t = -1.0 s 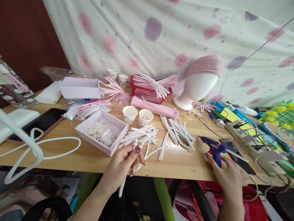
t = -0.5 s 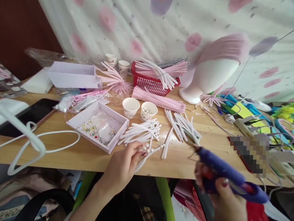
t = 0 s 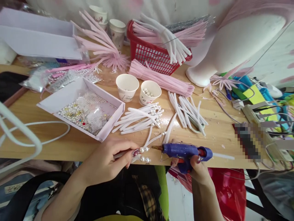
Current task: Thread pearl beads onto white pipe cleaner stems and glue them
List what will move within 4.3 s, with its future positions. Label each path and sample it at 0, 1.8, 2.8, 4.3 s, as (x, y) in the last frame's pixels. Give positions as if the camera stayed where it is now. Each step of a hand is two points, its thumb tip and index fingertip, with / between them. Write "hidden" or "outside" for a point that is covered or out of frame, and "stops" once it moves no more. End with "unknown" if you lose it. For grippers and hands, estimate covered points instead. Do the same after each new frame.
folded white pipe cleaner with pearl tips: (134, 153) (136, 153) (132, 144) (133, 145)
left hand: (135, 150)/(140, 159) (134, 149)/(143, 155) (134, 144)/(137, 147) (134, 144)/(138, 148)
right hand: (192, 155)/(178, 167) (195, 160)/(177, 166) (194, 159)/(177, 169) (190, 162)/(172, 160)

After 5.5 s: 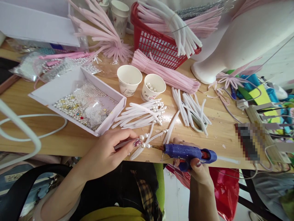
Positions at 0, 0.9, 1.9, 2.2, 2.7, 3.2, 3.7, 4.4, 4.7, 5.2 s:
blue hot glue gun: (187, 153) (187, 153) (240, 141) (234, 139) stops
folded white pipe cleaner with pearl tips: (133, 141) (133, 140) (134, 169) (143, 165) (165, 151) (159, 141) (159, 144) (172, 146) (163, 142) (159, 143)
left hand: (135, 140)/(138, 145) (135, 139)/(137, 143) (159, 149)/(150, 149) (165, 152)/(158, 148) (171, 143)/(158, 112) (108, 99)/(114, 104) (109, 98)/(111, 105) (148, 125)/(144, 132) (141, 117)/(141, 127) (144, 123)/(142, 125)
right hand: (196, 161)/(176, 167) (193, 161)/(174, 166) (233, 135)/(227, 137) (244, 153)/(246, 160) (170, 148)/(152, 145) (161, 132)/(149, 134) (160, 135)/(148, 137) (172, 140)/(164, 142) (158, 136)/(152, 142) (152, 139)/(150, 147)

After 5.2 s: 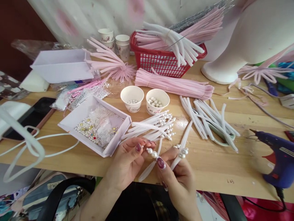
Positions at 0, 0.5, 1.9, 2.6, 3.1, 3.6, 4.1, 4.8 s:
folded white pipe cleaner with pearl tips: (166, 165) (166, 165) (166, 166) (166, 164) (165, 168) (164, 173) (166, 173) (169, 177)
left hand: (144, 145)/(144, 145) (145, 146)/(145, 146) (149, 147)/(148, 148) (150, 145)/(152, 142) (157, 150)/(152, 139) (158, 152)/(160, 150) (155, 151)/(160, 152) (149, 153)/(155, 157)
right hand: (158, 159)/(157, 168) (155, 160)/(155, 168) (157, 158)/(155, 167) (159, 155)/(155, 164) (158, 156)/(152, 162) (160, 159)/(152, 166) (160, 158)/(159, 168) (162, 159)/(157, 166)

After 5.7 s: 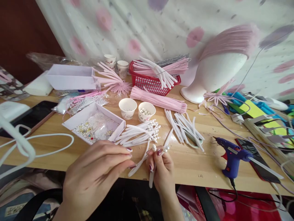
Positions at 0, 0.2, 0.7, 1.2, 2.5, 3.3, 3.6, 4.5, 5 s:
folded white pipe cleaner with pearl tips: (154, 164) (155, 168) (151, 160) (152, 160) (145, 173) (143, 171) (143, 172) (145, 175) (143, 172)
left hand: (129, 158)/(130, 165) (130, 155)/(131, 161) (133, 147)/(133, 150) (110, 122)/(115, 127) (141, 137)/(139, 150) (149, 141)/(146, 151) (145, 141)/(144, 151) (146, 144)/(143, 151) (144, 142)/(146, 149)
right hand: (158, 149)/(147, 156) (159, 152)/(149, 160) (155, 148)/(143, 150) (153, 150)/(143, 147) (144, 160)/(139, 182) (141, 160)/(138, 182) (141, 159)/(138, 183) (139, 161)/(139, 182) (140, 159)/(136, 177)

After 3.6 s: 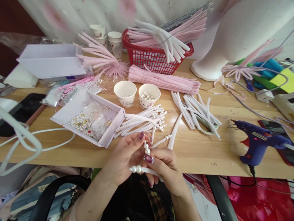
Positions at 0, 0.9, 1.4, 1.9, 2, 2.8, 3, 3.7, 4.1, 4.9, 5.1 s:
folded white pipe cleaner with pearl tips: (148, 169) (150, 173) (148, 170) (148, 159) (149, 159) (145, 156) (145, 155) (150, 165) (151, 162) (154, 171) (155, 165)
left hand: (149, 133)/(148, 145) (149, 137)/(146, 145) (147, 135)/(150, 142) (152, 158)/(151, 152) (151, 157)/(154, 155) (136, 152)/(144, 156) (133, 148)/(142, 152) (120, 152)/(128, 163) unknown
right hand: (145, 155)/(143, 178) (143, 155)/(144, 177) (144, 154)/(141, 172) (145, 159)/(135, 158) (146, 160)/(135, 157) (142, 157)/(133, 156) (141, 154)/(132, 154) (146, 147)/(138, 148) (156, 141)/(145, 142) (154, 155)/(142, 165) (151, 154)/(143, 163)

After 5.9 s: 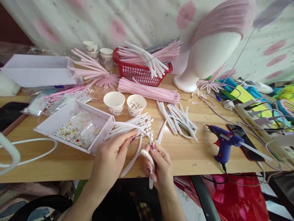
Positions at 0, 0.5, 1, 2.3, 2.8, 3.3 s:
folded white pipe cleaner with pearl tips: (151, 162) (148, 163) (145, 161) (146, 158) (144, 167) (142, 144)
left hand: (131, 137)/(137, 134) (136, 135)/(141, 134) (144, 139)/(147, 142) (136, 141)/(134, 140) (146, 156)/(142, 156) (120, 145)/(129, 141)
right hand: (150, 142)/(144, 153) (148, 146)/(140, 159) (145, 149)/(137, 159) (142, 149)/(137, 160) (143, 155)/(136, 159) (148, 129)/(147, 126)

